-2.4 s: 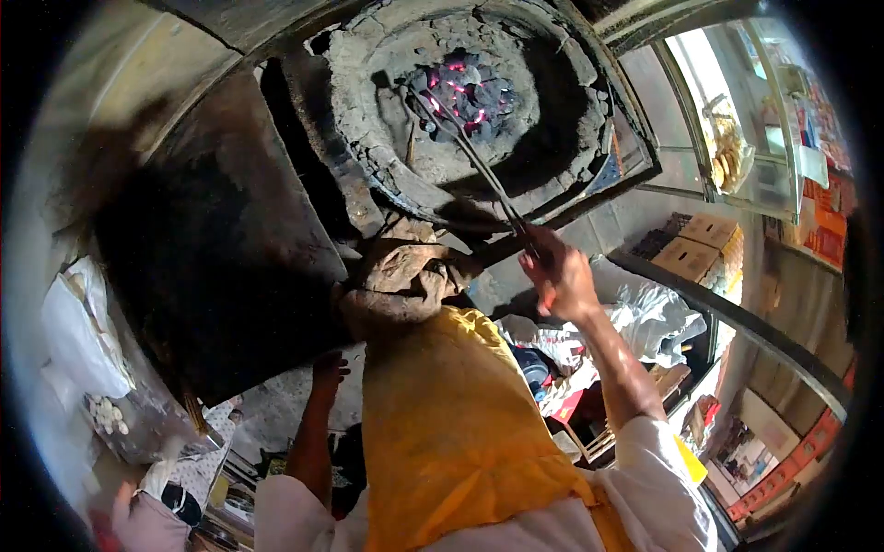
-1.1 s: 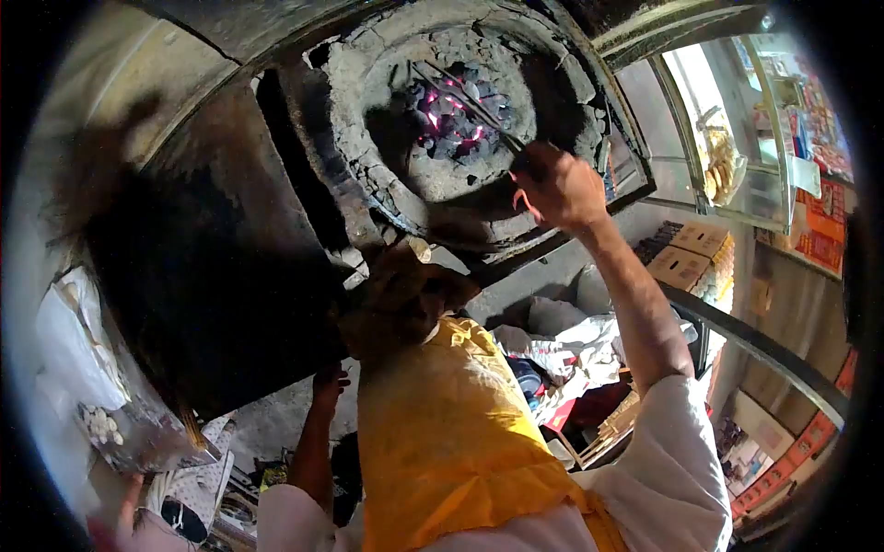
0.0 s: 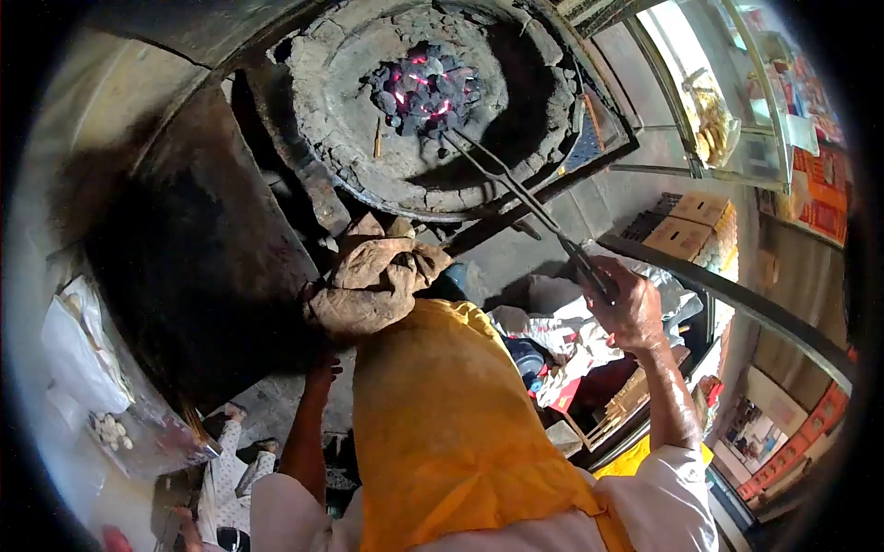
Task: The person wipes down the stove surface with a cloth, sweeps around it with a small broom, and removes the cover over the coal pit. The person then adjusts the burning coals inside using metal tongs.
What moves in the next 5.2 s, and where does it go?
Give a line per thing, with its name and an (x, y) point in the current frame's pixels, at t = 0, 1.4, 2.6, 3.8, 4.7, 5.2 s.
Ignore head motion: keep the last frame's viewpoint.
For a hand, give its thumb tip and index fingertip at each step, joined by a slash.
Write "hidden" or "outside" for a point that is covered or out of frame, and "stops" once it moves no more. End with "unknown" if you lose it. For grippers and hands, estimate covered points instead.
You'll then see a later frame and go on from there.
long metal tongs with red handles: (532, 204) (476, 204) (503, 349) (544, 219) (538, 193) (581, 326)
left hand: (330, 354)/(334, 354) (340, 355)/(341, 351) (361, 387)/(358, 384) (320, 373)/(323, 370) (315, 361)/(318, 361) (325, 362)/(325, 360)
right hand: (595, 291)/(597, 264) (520, 269)/(521, 241) (526, 415)/(529, 411) (570, 319)/(592, 294) (569, 285)/(582, 261) (551, 382)/(557, 371)

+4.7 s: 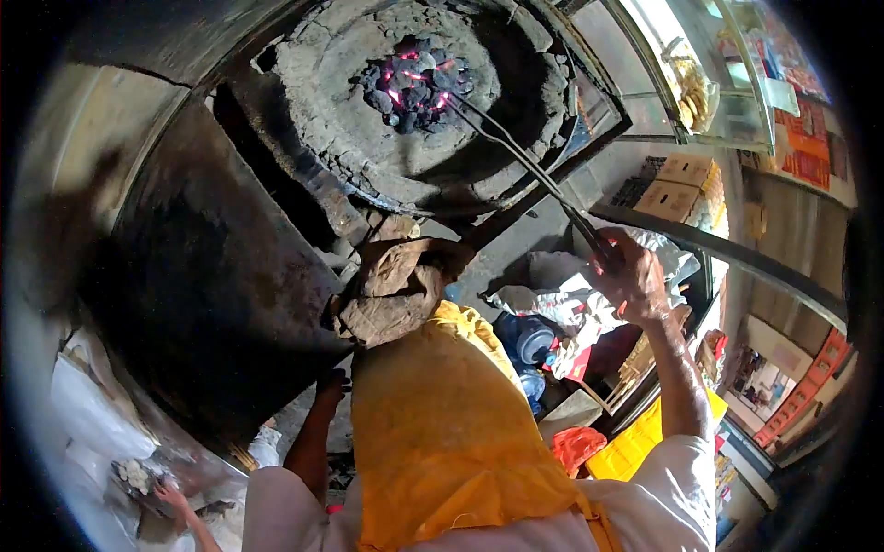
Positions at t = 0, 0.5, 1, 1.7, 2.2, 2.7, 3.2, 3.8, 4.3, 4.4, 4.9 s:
long metal tongs with red handles: (541, 177) (593, 299) (426, 356) (306, 378) (317, 332) stops
left hand: (340, 370)/(341, 368) (351, 369)/(349, 367) (461, 393)/(465, 395) (352, 398)/(344, 375) (369, 411)/(360, 403) (371, 392)/(365, 385) (397, 285)/(395, 269) (388, 361)/(385, 351) (384, 389)/(382, 379) (390, 393)/(388, 385) (436, 442)/(432, 434)
right hand: (596, 267)/(604, 244) (579, 356)/(582, 345) (477, 416)/(471, 411) (486, 398)/(486, 392) (490, 395)/(489, 392) (493, 394)/(493, 390) (473, 386)/(473, 381) (460, 415)/(458, 414) (420, 477)/(418, 477) (427, 479)/(423, 479) (420, 492)/(411, 492)

